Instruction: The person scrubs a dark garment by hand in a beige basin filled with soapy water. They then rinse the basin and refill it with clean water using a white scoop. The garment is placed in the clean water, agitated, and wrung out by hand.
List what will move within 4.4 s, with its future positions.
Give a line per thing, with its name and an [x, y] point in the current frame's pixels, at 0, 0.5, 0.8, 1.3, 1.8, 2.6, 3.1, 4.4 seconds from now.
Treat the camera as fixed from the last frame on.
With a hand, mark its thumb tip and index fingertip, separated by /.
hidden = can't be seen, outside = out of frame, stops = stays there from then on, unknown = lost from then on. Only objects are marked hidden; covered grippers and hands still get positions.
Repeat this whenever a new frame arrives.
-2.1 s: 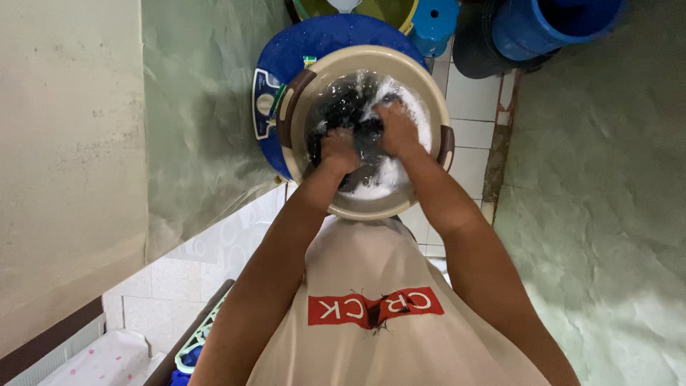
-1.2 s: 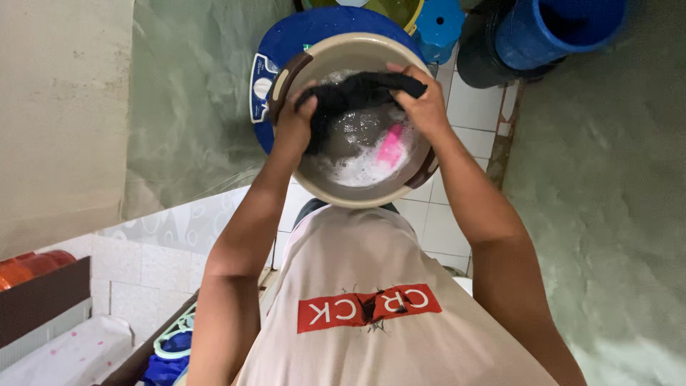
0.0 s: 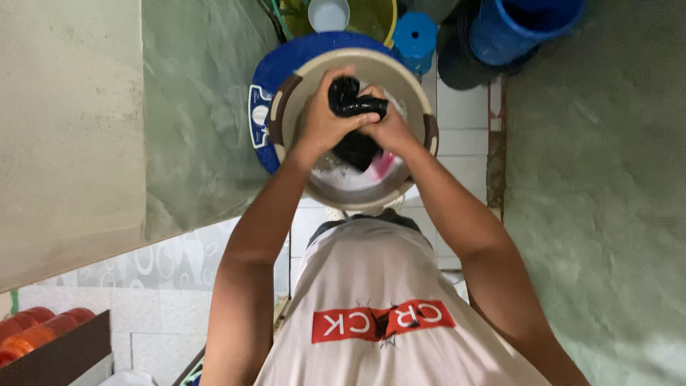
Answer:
dark garment: [354, 113] [325, 119] [325, 114] [333, 120] [333, 130] [333, 141] [341, 132] [358, 90]
left hand: [375, 122]/[349, 73] [323, 92]/[308, 81] [327, 83]/[309, 74] [293, 91]/[317, 45] [329, 100]/[331, 75] [359, 94]/[331, 75] [348, 75]/[326, 71] [335, 70]/[327, 59]
right hand: [356, 128]/[358, 102] [320, 157]/[313, 121] [309, 141]/[305, 110] [333, 149]/[326, 108] [341, 143]/[323, 118] [316, 141]/[321, 110] [323, 141]/[320, 110] [352, 72]/[351, 66]

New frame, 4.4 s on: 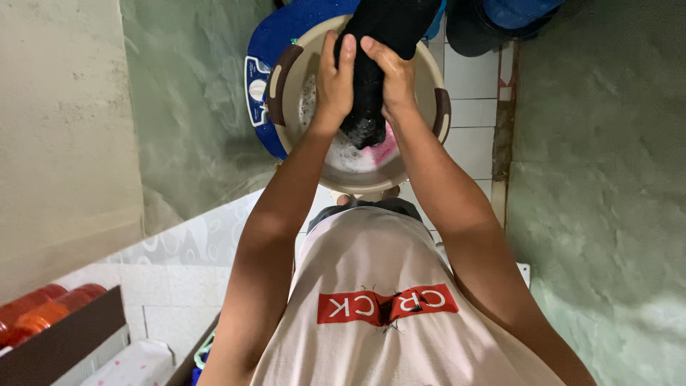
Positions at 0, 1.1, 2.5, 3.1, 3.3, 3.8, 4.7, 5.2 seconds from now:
dark garment: [372, 64] [381, 74] [338, 90] [336, 91] [361, 79] outside outside outside
left hand: [348, 43]/[338, 30] [306, 79]/[325, 60] [348, 113]/[339, 92] [339, 110]/[345, 91] [333, 94]/[344, 76] [495, 2]/outside outside outside
right hand: [367, 44]/[365, 38] [363, 84]/[369, 64] [362, 130]/[356, 87] [351, 127]/[361, 72] [380, 107]/[385, 72] [561, 2]/outside outside outside

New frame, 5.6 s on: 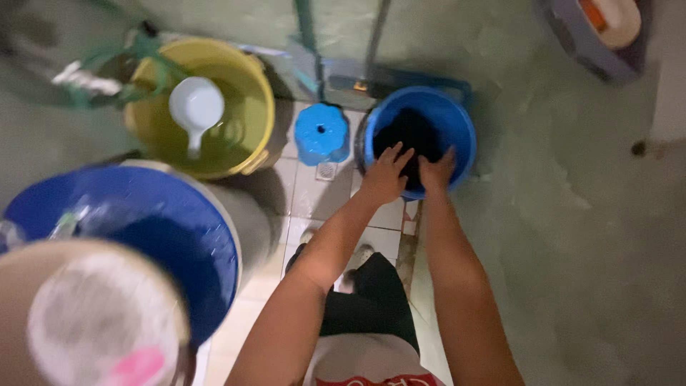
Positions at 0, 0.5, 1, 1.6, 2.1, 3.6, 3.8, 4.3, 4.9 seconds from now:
beige basin: [88, 322] [88, 322] [88, 322] [88, 322] [88, 322] [88, 322] [88, 322] [168, 296] [175, 340]
pink scrub brush: [135, 367] [135, 367] [163, 356] [123, 329] [115, 299] hidden hidden hidden [208, 184]
left hand: [405, 180]/[411, 147] [300, 238]/[276, 209] [158, 355]/[138, 329] [95, 338]/[95, 320] [101, 347]/[85, 323] [115, 335]/[111, 340] [141, 324]/[114, 321] [148, 379]/outside outside
right hand: [420, 156]/[455, 145] [319, 184]/[326, 152] [107, 369]/[87, 354] [119, 378]/[115, 344] [110, 331]/[102, 297] [94, 262]/[84, 262] [111, 307]/[62, 315] [140, 241]/[138, 233] [121, 309]/[116, 300]

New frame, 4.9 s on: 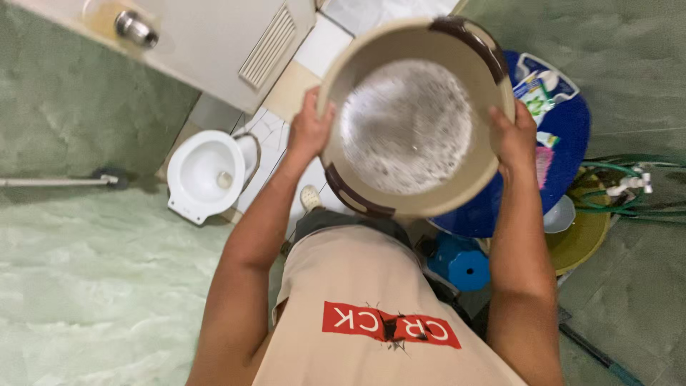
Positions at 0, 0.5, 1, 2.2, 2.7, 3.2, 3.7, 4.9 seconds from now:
beige basin: [415, 118] [281, 117] [261, 114] [373, 250] [390, 289] [395, 263] [405, 254] [408, 291]
left hand: [331, 107]/[318, 89] [217, 122]/[210, 115] [188, 118]/[183, 113] [339, 180]/[344, 164] [380, 223]/[387, 212] [398, 212]/[397, 203] [395, 204]/[399, 197] [347, 233]/[350, 235]
right hand: [492, 110]/[497, 97] [362, 94]/[364, 85] [337, 98]/[338, 90] [392, 265]/[397, 259] [378, 309]/[387, 305] [382, 282]/[386, 281] [390, 270]/[394, 268] [402, 276]/[400, 276]

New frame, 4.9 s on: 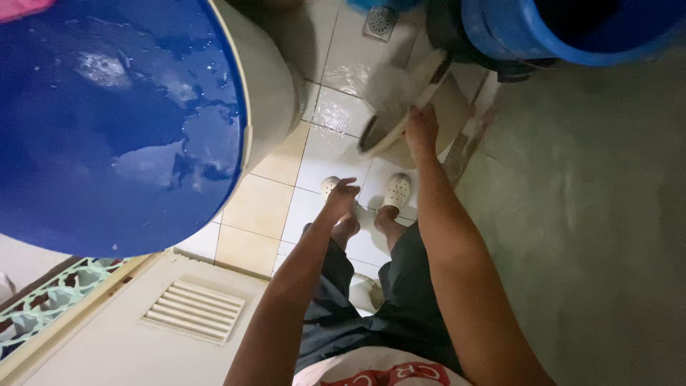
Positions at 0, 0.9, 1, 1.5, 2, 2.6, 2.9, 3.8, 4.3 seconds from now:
beige basin: [416, 113] [434, 101] [424, 108] [379, 127] [106, 76] outside outside outside outside
left hand: [356, 194]/[359, 189] [375, 219]/[378, 212] [375, 213]/[377, 212] [323, 240]/[324, 197] [105, 214]/[135, 194] [12, 235]/[48, 213] outside/[49, 206] outside outside
right hand: [412, 107]/[421, 105] [385, 148]/[390, 151] [397, 148]/[401, 141] [488, 179]/[476, 167] [263, 124]/[262, 105] [135, 107]/[137, 100] [118, 113]/[133, 113] outside outside

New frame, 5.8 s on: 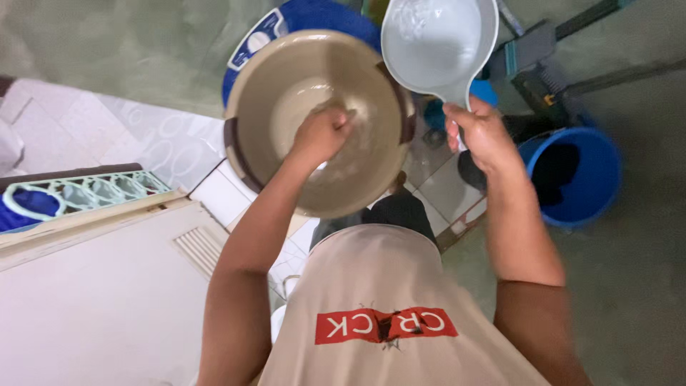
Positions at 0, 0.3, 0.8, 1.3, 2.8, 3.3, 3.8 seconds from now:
beige basin: [318, 122] [318, 122] [318, 122] [310, 140] [473, 192] [474, 167] [483, 163]
white water scoop: [438, 41] [353, 90] [331, 108] [382, 128] [517, 214] [510, 201] [513, 197]
left hand: [352, 123]/[339, 121] [330, 131]/[321, 130] [297, 139]/[290, 137] [241, 137]/[212, 105] [476, 183]/[471, 161] [484, 181]/[506, 159] [494, 176]/[516, 154]
right hand: [448, 110]/[446, 116] [379, 142]/[375, 139] [359, 149]/[355, 144] [393, 175]/[392, 173] [492, 244]/[488, 246] [483, 227]/[481, 224] [484, 223]/[481, 226]

